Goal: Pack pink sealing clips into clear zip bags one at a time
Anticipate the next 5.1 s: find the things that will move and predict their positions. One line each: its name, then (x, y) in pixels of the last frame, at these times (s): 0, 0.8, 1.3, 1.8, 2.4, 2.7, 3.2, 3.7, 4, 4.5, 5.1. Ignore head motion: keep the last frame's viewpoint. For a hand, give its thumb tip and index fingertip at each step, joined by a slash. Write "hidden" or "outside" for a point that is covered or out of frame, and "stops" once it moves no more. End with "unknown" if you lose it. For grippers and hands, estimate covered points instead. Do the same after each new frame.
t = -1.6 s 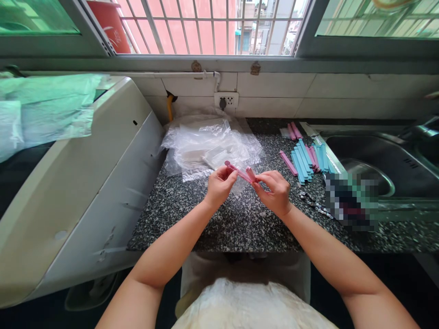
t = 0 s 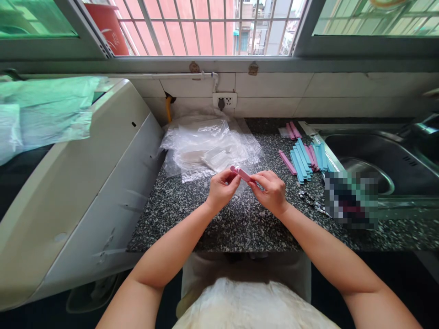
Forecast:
left hand: (241, 176)/(240, 180) (243, 176)/(241, 182) (238, 173)/(233, 182) (237, 174)/(231, 181) (240, 178)/(234, 184) (240, 177)/(235, 183) stops
right hand: (250, 181)/(248, 178) (248, 183)/(247, 182) (247, 184)/(246, 183) (248, 184)/(248, 178) (244, 188)/(245, 190) (244, 188)/(247, 191) stops

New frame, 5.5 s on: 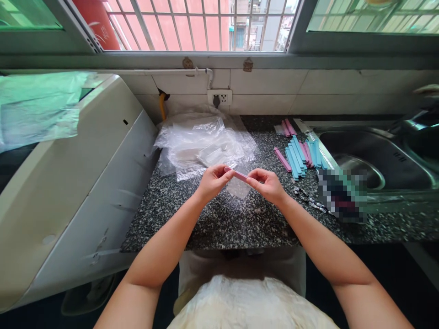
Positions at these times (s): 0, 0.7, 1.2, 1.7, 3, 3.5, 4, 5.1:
pink sealing clip: (240, 175) (246, 170) (242, 175) (240, 170) (241, 175) (240, 173) (249, 162) (282, 129)
small clear zip bag: (238, 187) (244, 181) (240, 186) (234, 179) (234, 184) (236, 181) (245, 171) (275, 138)
left hand: (238, 172)/(230, 179) (241, 181)/(235, 185) (240, 174)/(233, 177) (231, 164)/(224, 170) (235, 168)/(226, 176) (236, 166)/(229, 173) (250, 153)/(241, 158) (273, 135)/(273, 137)
right hand: (245, 179)/(248, 182) (251, 174)/(254, 178) (247, 177)/(250, 182) (240, 186)/(243, 184) (244, 181)/(244, 173) (247, 178)/(248, 179) (254, 170)/(255, 170) (286, 136)/(286, 137)

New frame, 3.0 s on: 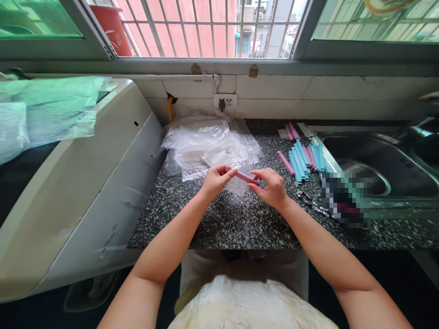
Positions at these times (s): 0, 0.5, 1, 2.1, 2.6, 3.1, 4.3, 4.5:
pink sealing clip: (245, 177) (244, 175) (253, 165) (286, 133) (296, 128) (295, 131) stops
small clear zip bag: (238, 186) (240, 183) (249, 174) (278, 142) (291, 133) (292, 134) hidden hidden
left hand: (239, 170)/(231, 177) (240, 168)/(234, 174) (254, 156)/(245, 161) (277, 139)/(276, 141) (288, 132)/(289, 134) (290, 133)/(291, 136) (284, 134)/(285, 136) (273, 132)/(273, 135)
right hand: (248, 183)/(248, 175) (250, 180)/(252, 181) (257, 172)/(258, 172) (289, 140)/(289, 141) (298, 132)/(299, 133) (299, 134)/(301, 134) (299, 132)/(301, 134) (290, 131)/(291, 133)

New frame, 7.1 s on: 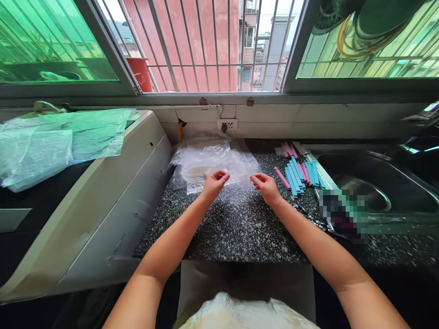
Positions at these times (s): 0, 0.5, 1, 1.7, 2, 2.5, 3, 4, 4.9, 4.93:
small clear zip bag: (240, 184) (242, 190) (241, 196) (241, 200) (241, 201) (241, 199) (239, 196) (238, 195) (235, 193) (235, 193)
left hand: (232, 174)/(226, 179) (230, 179)/(228, 182) (239, 190)/(237, 193) (241, 190)/(240, 194) (241, 190)/(239, 194) (239, 189)/(238, 192) (238, 187)/(234, 189) (238, 186)/(233, 188) (234, 182)/(229, 185) (234, 182)/(229, 185)
right hand: (250, 177)/(251, 178) (250, 189)/(250, 192) (245, 195)/(245, 199) (243, 193)/(246, 197) (243, 193)/(246, 196) (244, 192)/(246, 195) (245, 191)/(247, 195) stops

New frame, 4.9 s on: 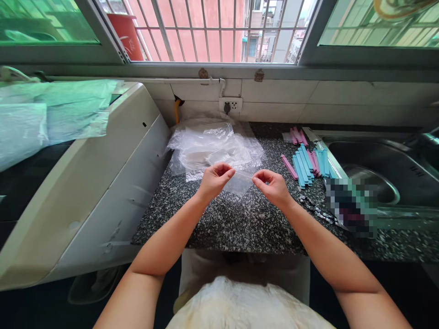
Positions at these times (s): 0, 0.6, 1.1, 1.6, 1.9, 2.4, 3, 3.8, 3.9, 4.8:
small clear zip bag: (239, 183) (240, 181) (240, 182) (242, 187) (244, 187) (247, 185) (253, 179) (240, 191) (240, 191) (236, 183)
left hand: (238, 171)/(232, 174) (237, 170)/(232, 173) (237, 171)/(232, 174) (244, 176)/(238, 179) (243, 177)/(240, 180) (243, 180)/(239, 185) (243, 182)/(237, 187) (243, 174)/(239, 180) (243, 174)/(239, 180) (235, 165)/(231, 172)
right hand: (252, 179)/(254, 182) (253, 178)/(253, 182) (253, 179)/(254, 182) (250, 181)/(252, 184) (251, 181)/(253, 184) (257, 175)/(258, 179) (264, 169)/(265, 172) (247, 180)/(249, 183) (247, 180)/(249, 183) (242, 184)/(245, 189)

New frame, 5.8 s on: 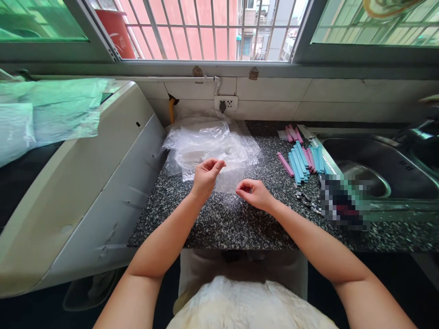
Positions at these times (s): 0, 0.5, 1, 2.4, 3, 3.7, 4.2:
small clear zip bag: (229, 180) (235, 190) (238, 188) (235, 181) (233, 183) stops
pink sealing clip: (285, 164) (285, 164) (285, 164) (284, 164) (284, 164) (257, 162) (238, 173)
left hand: (226, 161)/(223, 168) (238, 173)/(233, 179) (240, 177)/(237, 182) (234, 169)/(230, 174) (233, 170)/(230, 174) (229, 168)/(228, 172) (229, 169)/(228, 171)
right hand: (236, 191)/(238, 195) (242, 181)/(245, 183) (245, 179)/(248, 183) (283, 161)/(287, 161) (285, 166)/(286, 166) (262, 167)/(263, 168) (247, 179)/(247, 179)

